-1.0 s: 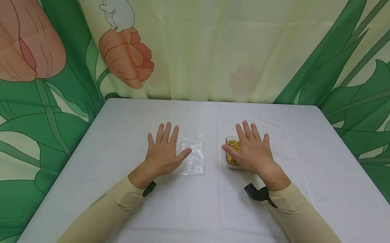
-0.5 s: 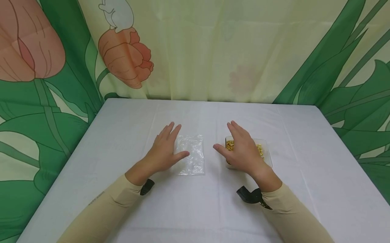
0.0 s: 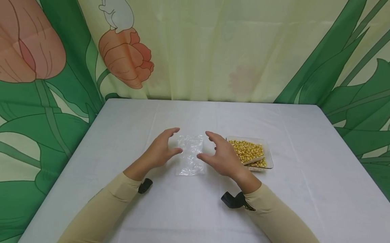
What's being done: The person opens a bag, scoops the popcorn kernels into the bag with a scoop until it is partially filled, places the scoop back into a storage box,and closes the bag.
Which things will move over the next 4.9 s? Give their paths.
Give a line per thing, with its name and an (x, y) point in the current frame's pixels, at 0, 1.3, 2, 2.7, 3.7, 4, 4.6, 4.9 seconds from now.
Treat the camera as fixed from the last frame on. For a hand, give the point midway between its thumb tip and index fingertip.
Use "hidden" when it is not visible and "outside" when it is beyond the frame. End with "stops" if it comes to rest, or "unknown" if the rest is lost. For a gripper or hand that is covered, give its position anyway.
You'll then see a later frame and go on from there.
clear plastic zip bag: (190, 155) (190, 156) (188, 158) (188, 157) (190, 151) (191, 149) (193, 149) (194, 147)
left hand: (182, 140) (181, 149) (180, 145) (181, 144) (184, 139) (184, 138) stops
right hand: (204, 143) (199, 149) (201, 145) (202, 144) (203, 138) (205, 137) (206, 132) (202, 135)

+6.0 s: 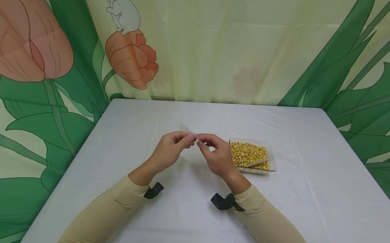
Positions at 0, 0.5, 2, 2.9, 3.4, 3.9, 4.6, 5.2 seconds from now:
clear plastic zip bag: (193, 143) (193, 144) (194, 149) (197, 151) (196, 152) (197, 151) (198, 150) (197, 147)
left hand: (196, 139) (193, 140) (200, 152) (199, 153) (200, 152) (198, 154) (196, 152) (188, 149)
right hand: (198, 141) (193, 145) (197, 147) (200, 147) (197, 149) (202, 147) (204, 148) (209, 146)

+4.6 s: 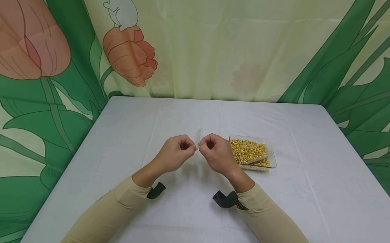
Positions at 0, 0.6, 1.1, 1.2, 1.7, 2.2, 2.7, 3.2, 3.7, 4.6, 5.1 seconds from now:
left hand: (196, 150) (188, 146) (185, 142) (186, 142) (196, 143) (196, 143) (197, 143) (195, 141) (193, 146) (194, 153) (197, 146)
right hand: (203, 146) (208, 144) (212, 144) (212, 145) (211, 142) (212, 142) (206, 143) (205, 145) (206, 146) stops

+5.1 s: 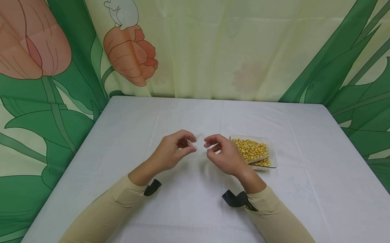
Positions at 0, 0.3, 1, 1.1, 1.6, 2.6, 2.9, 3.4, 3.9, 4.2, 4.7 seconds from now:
clear plastic zip bag: (200, 146) (201, 147) (207, 149) (208, 149) (210, 147) (212, 148) (212, 147) (214, 147) (217, 147) (219, 147) (221, 146)
translucent plastic scoop: (259, 153) (259, 153) (259, 153) (259, 153) (259, 153) (259, 151) (259, 152) (259, 153) (262, 152) (264, 151) (266, 148)
left hand: (197, 146) (198, 145) (203, 148) (204, 148) (208, 146) (209, 146) (209, 146) (211, 146) (215, 145) (217, 144) (222, 143)
right hand: (209, 147) (215, 148) (253, 136) (260, 134) (283, 133) (279, 139) (279, 140) (280, 143) (285, 141) (288, 140) (292, 137)

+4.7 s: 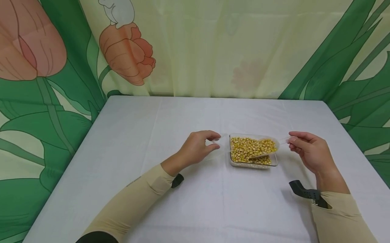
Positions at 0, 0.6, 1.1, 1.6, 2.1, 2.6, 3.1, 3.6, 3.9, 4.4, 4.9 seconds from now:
translucent plastic scoop: (267, 147) (271, 145) (273, 145) (272, 144) (264, 141) (251, 141) (246, 142) (244, 143) (244, 143) (247, 141) (270, 143)
left hand: (222, 143) (224, 143) (224, 143) (225, 143) (227, 144) stops
right hand: (293, 135) (300, 134) (303, 134) (303, 135) (296, 135) (282, 133) (275, 134) (271, 135) (271, 134) (278, 133) (303, 135)

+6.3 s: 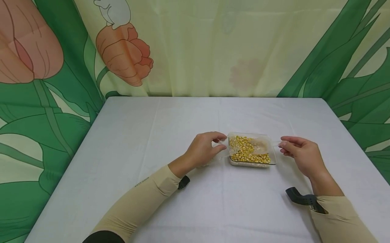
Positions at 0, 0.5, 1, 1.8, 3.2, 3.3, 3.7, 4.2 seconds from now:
translucent plastic scoop: (258, 146) (256, 146) (256, 146) (255, 144) (250, 143) (249, 143) (246, 142) (244, 143)
right hand: (285, 140) (278, 143) (280, 143) (288, 140) (282, 134) (281, 134) (276, 134) (274, 133)

